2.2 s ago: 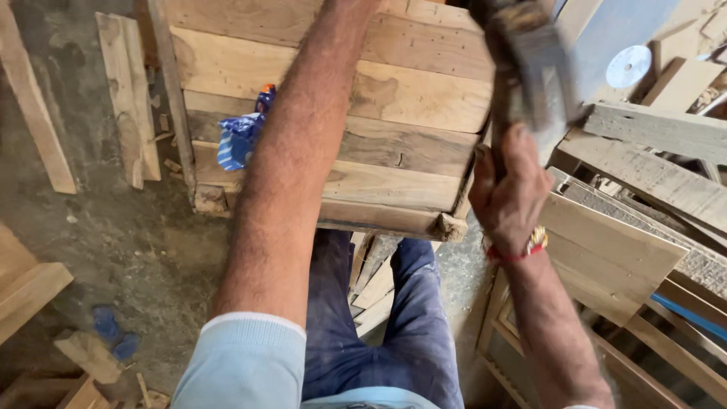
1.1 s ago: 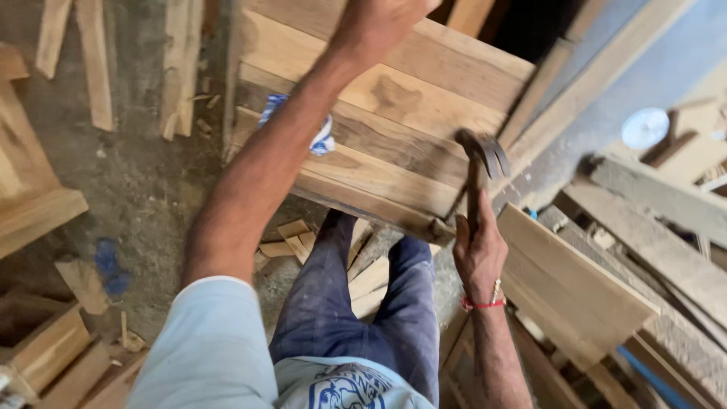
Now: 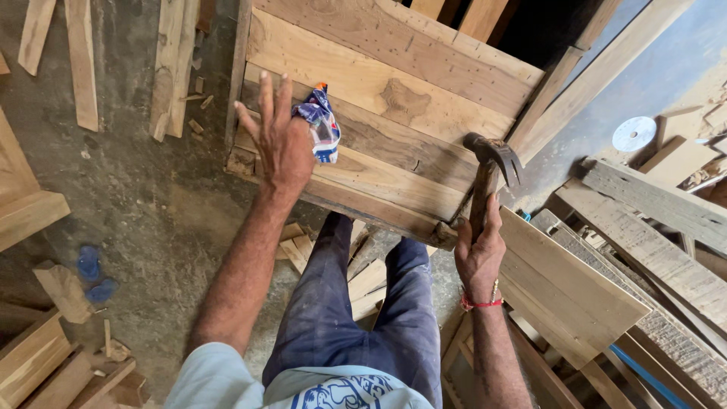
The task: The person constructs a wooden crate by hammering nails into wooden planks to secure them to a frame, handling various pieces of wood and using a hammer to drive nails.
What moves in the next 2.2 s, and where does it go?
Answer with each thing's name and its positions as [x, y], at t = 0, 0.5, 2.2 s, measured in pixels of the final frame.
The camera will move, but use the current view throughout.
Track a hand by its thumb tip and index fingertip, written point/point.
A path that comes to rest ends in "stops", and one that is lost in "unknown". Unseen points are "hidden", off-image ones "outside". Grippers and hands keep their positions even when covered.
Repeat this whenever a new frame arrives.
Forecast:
claw hammer with wooden handle: [485, 185] [491, 183] [474, 77]
left hand: [307, 136]/[304, 137] [300, 116]/[304, 123] [412, 29]/[412, 29]
right hand: [467, 221]/[498, 194] [469, 222]/[501, 196] [463, 134]/[482, 102]

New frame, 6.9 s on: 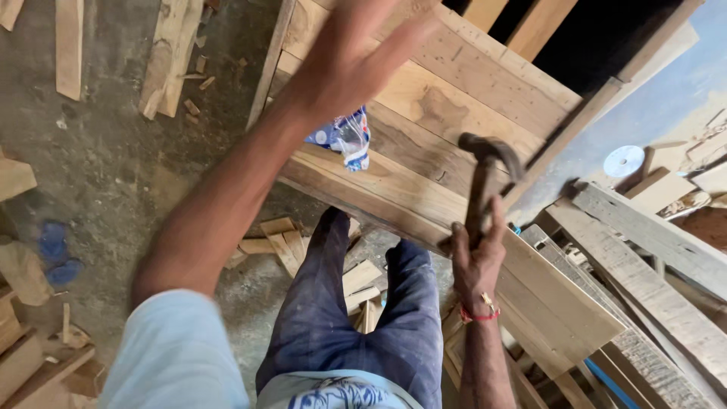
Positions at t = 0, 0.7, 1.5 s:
claw hammer with wooden handle: [483, 184] [473, 180] [507, 71]
left hand: [372, 63]/[375, 50] [336, 109]/[332, 120] [407, 75]/[412, 71]
right hand: [459, 225]/[499, 196] [453, 217]/[484, 188] [438, 122]/[462, 104]

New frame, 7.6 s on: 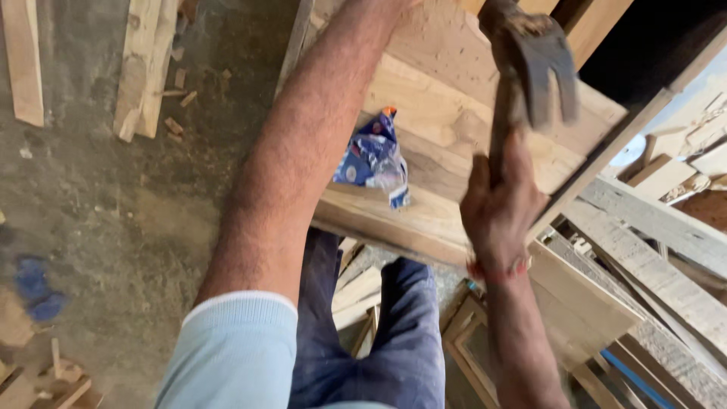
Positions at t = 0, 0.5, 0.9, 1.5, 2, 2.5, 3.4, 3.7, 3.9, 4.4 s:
claw hammer with wooden handle: [515, 97] [526, 188] [498, 176] [505, 184] [493, 188] [492, 179] [502, 164] [508, 161] [500, 170] [499, 185]
right hand: [479, 145]/[509, 106] [501, 230]/[545, 199] [485, 226]/[522, 186] [485, 229]/[526, 191] [472, 225]/[514, 196] [475, 213]/[511, 182] [486, 199]/[519, 172] [491, 193]/[525, 164] [483, 203]/[506, 189] [481, 215]/[511, 191]

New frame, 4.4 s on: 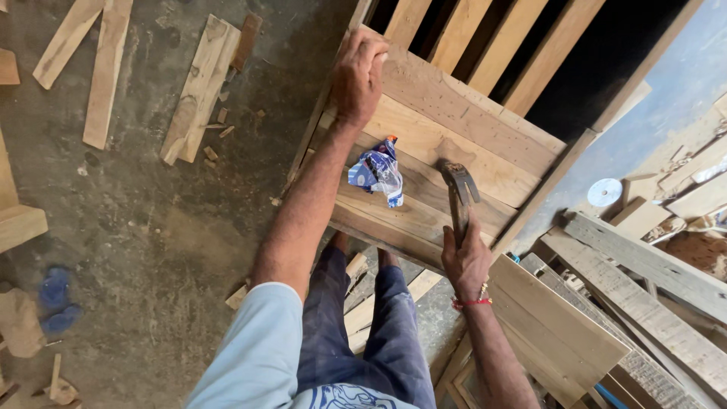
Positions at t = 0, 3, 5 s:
claw hammer with wooden handle: [459, 202] [439, 105] [475, 195]
right hand: [446, 228]/[469, 207] [432, 159]/[447, 129] [454, 230]/[484, 202]

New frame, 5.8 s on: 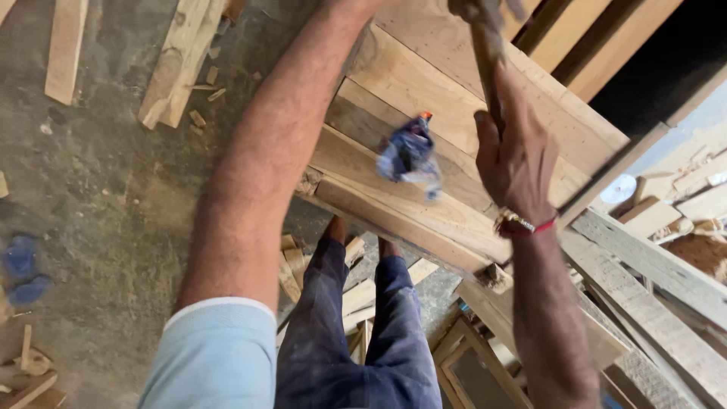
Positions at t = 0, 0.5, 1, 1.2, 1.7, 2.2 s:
claw hammer with wooden handle: [487, 51] [546, 234] [548, 231] [549, 227] [553, 231] [534, 194]
right hand: [491, 118]/[508, 76] [511, 257]/[538, 245] [512, 254]/[541, 240] [512, 252]/[541, 238] [512, 252]/[535, 244] [506, 230]/[545, 207]

